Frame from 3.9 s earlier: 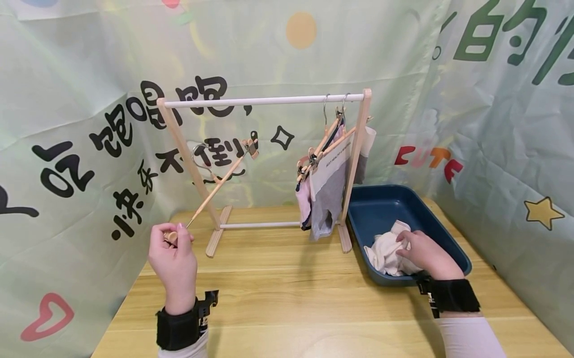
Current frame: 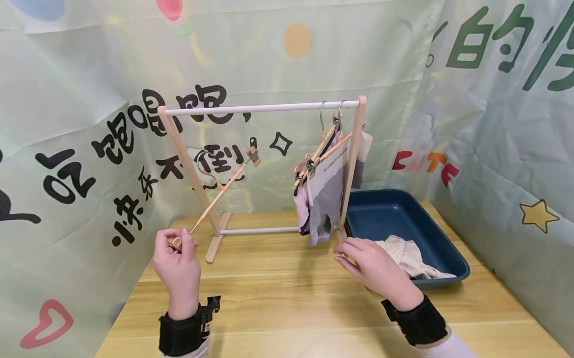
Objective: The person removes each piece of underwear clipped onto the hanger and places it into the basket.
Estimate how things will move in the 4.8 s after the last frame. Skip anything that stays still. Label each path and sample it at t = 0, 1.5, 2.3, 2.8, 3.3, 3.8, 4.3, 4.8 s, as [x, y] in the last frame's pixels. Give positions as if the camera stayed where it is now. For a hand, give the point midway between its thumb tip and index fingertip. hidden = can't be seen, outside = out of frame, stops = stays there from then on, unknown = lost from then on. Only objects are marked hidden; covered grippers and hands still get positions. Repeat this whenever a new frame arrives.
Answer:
empty wooden clip hanger: [219, 194] [226, 194] [221, 182] [218, 171] [208, 162] [208, 157] [201, 148] [201, 145]
left hand: [187, 233] [195, 232] [189, 216] [186, 205] [174, 197] [174, 188] [165, 176] [167, 169]
right hand: [339, 258] [330, 268] stops

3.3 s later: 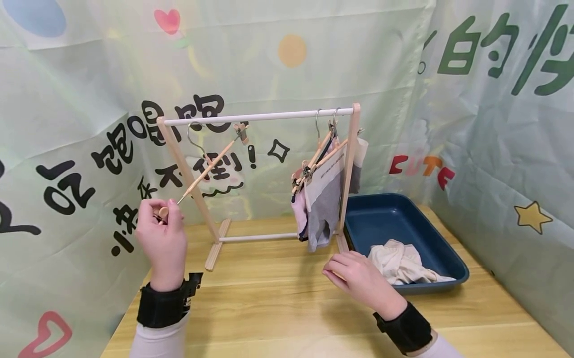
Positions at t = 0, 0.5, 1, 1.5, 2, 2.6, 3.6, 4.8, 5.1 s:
empty wooden clip hanger: [206, 170] [206, 164] [200, 156] [199, 153] [195, 153] [192, 154] [193, 157] stops
left hand: [173, 204] [173, 196] [164, 184] [166, 177] [163, 175] [159, 175] [161, 178] [169, 180] [170, 180]

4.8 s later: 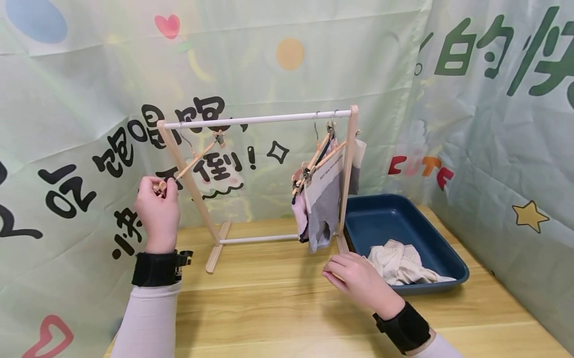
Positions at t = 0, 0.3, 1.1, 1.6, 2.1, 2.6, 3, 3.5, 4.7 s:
left hand: [170, 183] [171, 183] [168, 179] [163, 175] [166, 172] [181, 176] [194, 176] [212, 176] [274, 178]

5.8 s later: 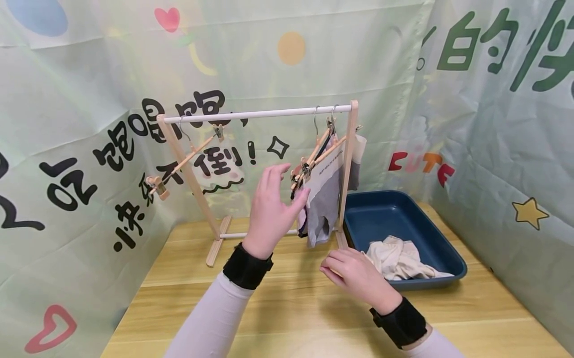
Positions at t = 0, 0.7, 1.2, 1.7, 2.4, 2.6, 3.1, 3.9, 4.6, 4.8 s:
left hand: [304, 178] [309, 174] [308, 175] [303, 176] [297, 178] [296, 178] [291, 177] [285, 173] stops

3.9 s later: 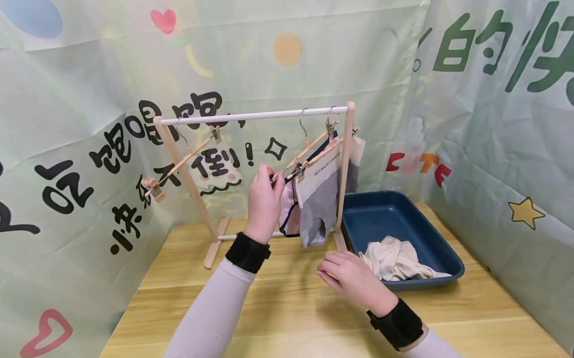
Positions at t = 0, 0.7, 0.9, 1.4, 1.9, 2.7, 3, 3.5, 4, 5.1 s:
left hand: [283, 174] [279, 173] [279, 172] [278, 171] [276, 169] [268, 167] [267, 164] [261, 164] [256, 165] [245, 179]
right hand: [322, 275] [323, 274] [322, 274] [322, 274] [324, 272] [330, 262] [331, 261] [335, 257] stops

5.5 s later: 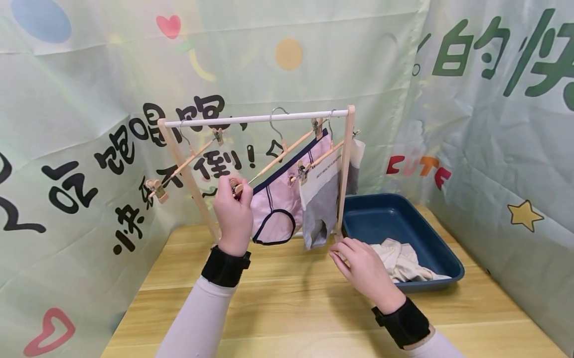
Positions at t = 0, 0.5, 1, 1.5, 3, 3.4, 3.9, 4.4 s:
wooden clip hanger with pink navy-trimmed underwear: [279, 194] [275, 197] [272, 204] [267, 212] [259, 221] [255, 223] [251, 226] [248, 229]
left hand: [245, 184] [240, 190] [236, 200] [231, 213] [211, 233] [204, 235] [194, 235] [186, 236]

